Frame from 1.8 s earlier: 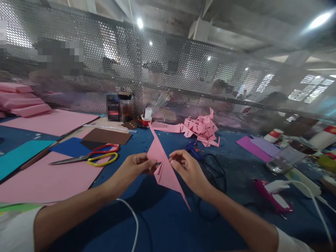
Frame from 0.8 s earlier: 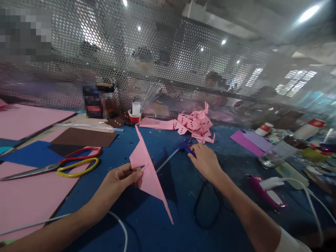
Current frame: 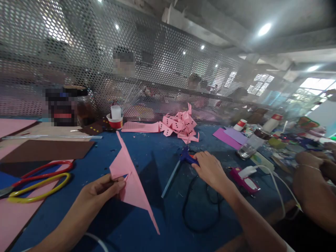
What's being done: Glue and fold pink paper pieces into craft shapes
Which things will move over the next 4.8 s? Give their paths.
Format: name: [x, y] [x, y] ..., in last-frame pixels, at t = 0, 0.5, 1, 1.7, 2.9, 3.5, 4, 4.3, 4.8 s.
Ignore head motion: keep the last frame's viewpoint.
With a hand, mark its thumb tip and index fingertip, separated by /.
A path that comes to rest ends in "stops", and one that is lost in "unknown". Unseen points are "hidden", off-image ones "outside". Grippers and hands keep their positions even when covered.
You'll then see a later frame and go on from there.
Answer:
folded pink paper piece: [132, 181] [133, 181] [136, 185] [137, 188] stops
blue hot glue gun: [187, 157] [193, 157] [191, 158] hidden [203, 156] stops
left hand: [127, 180]/[125, 184] [128, 181]/[125, 189] [132, 181]/[127, 190] [130, 182]/[132, 181] [131, 185]/[132, 183] [131, 186]/[132, 184] [130, 186]/[131, 184] [132, 185]/[132, 184] [131, 185]/[130, 183]
right hand: [195, 163]/[195, 159] [201, 164]/[202, 160] [151, 185]/[138, 180] [177, 163]/[177, 161] [206, 163]/[209, 160] [197, 166]/[197, 166] [195, 177]/[193, 181] [195, 179]/[195, 182] [193, 165]/[188, 165]

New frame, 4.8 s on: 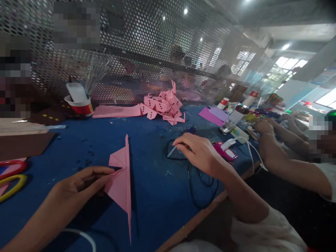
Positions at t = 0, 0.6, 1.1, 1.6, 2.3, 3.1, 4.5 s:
folded pink paper piece: [121, 177] [123, 181] [124, 181] [123, 182] [124, 179] [125, 177] [124, 170]
left hand: [112, 175]/[112, 172] [113, 178]/[115, 178] [112, 175]/[118, 177] [112, 179]/[119, 177] [113, 189]/[123, 186] [117, 192]/[124, 189] [121, 197]/[127, 198]
right hand: [179, 145]/[174, 146] [134, 180]/[129, 178] [138, 178]/[129, 178] [134, 184]/[129, 181] [135, 188]/[130, 190] [136, 197]/[135, 199] [129, 196]/[134, 195]

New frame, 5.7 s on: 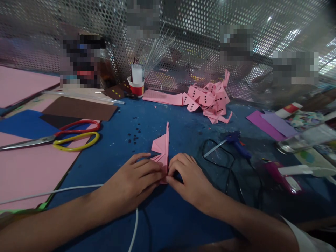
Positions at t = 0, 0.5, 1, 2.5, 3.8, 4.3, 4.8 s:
left hand: [159, 180]/[167, 179] [160, 180]/[168, 178] [153, 177]/[167, 177] [150, 181]/[168, 178] [153, 188]/[165, 182] [154, 193]/[167, 183] [155, 194]/[167, 183]
right hand: [166, 177]/[171, 178] [167, 178]/[170, 177] [167, 177]/[170, 176] [169, 179]/[170, 173] [176, 170]/[167, 168] [176, 169]/[167, 168] [175, 168]/[167, 165]

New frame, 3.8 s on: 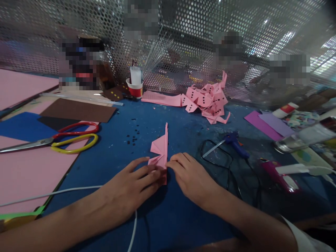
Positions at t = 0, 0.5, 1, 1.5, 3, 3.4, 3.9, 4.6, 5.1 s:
left hand: [152, 189]/[164, 183] [153, 194]/[166, 184] [155, 195]/[167, 184] [152, 202]/[167, 184] [151, 205]/[167, 185] [144, 197]/[167, 183] [145, 194]/[168, 182] [145, 195]/[167, 181] [153, 204]/[167, 184]
right hand: [175, 171]/[166, 169] [175, 170]/[166, 169] [174, 169]/[166, 166] [176, 169]/[166, 165] [176, 170]/[166, 164] [176, 168]/[166, 162] [176, 169]/[166, 159] [174, 169]/[165, 165] [174, 172]/[166, 166]

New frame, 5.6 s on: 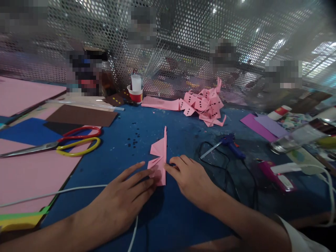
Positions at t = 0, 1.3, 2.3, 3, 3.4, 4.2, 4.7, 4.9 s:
folded pink paper piece: [160, 157] [159, 156] [167, 147] [171, 144] [174, 145] [162, 164] [162, 160] [161, 159]
left hand: [148, 197]/[159, 190] [156, 191]/[171, 182] [147, 149]/[149, 143] [149, 149]/[153, 145] [148, 150]/[151, 140] [160, 166]/[161, 153] [158, 164]/[162, 154] [151, 166]/[159, 168]
right hand: [175, 171]/[165, 167] [177, 163]/[166, 158] [182, 153]/[180, 136] [194, 137]/[187, 134] [195, 138]/[193, 142] [171, 176]/[165, 174] [166, 183]/[162, 182] [165, 181]/[161, 180]

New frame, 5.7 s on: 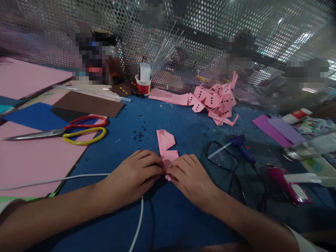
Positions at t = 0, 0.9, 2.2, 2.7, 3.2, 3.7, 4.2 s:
left hand: [159, 174]/[165, 176] [169, 170]/[168, 168] [166, 171]/[167, 170] [167, 163]/[165, 168] [162, 161]/[166, 155] [162, 171]/[166, 173] [161, 175]/[164, 177]
right hand: [167, 175]/[168, 174] [167, 174]/[170, 173] [167, 172]/[169, 173] [170, 169]/[170, 175] [169, 171]/[171, 175] [170, 170]/[172, 173] [170, 167]/[171, 171]

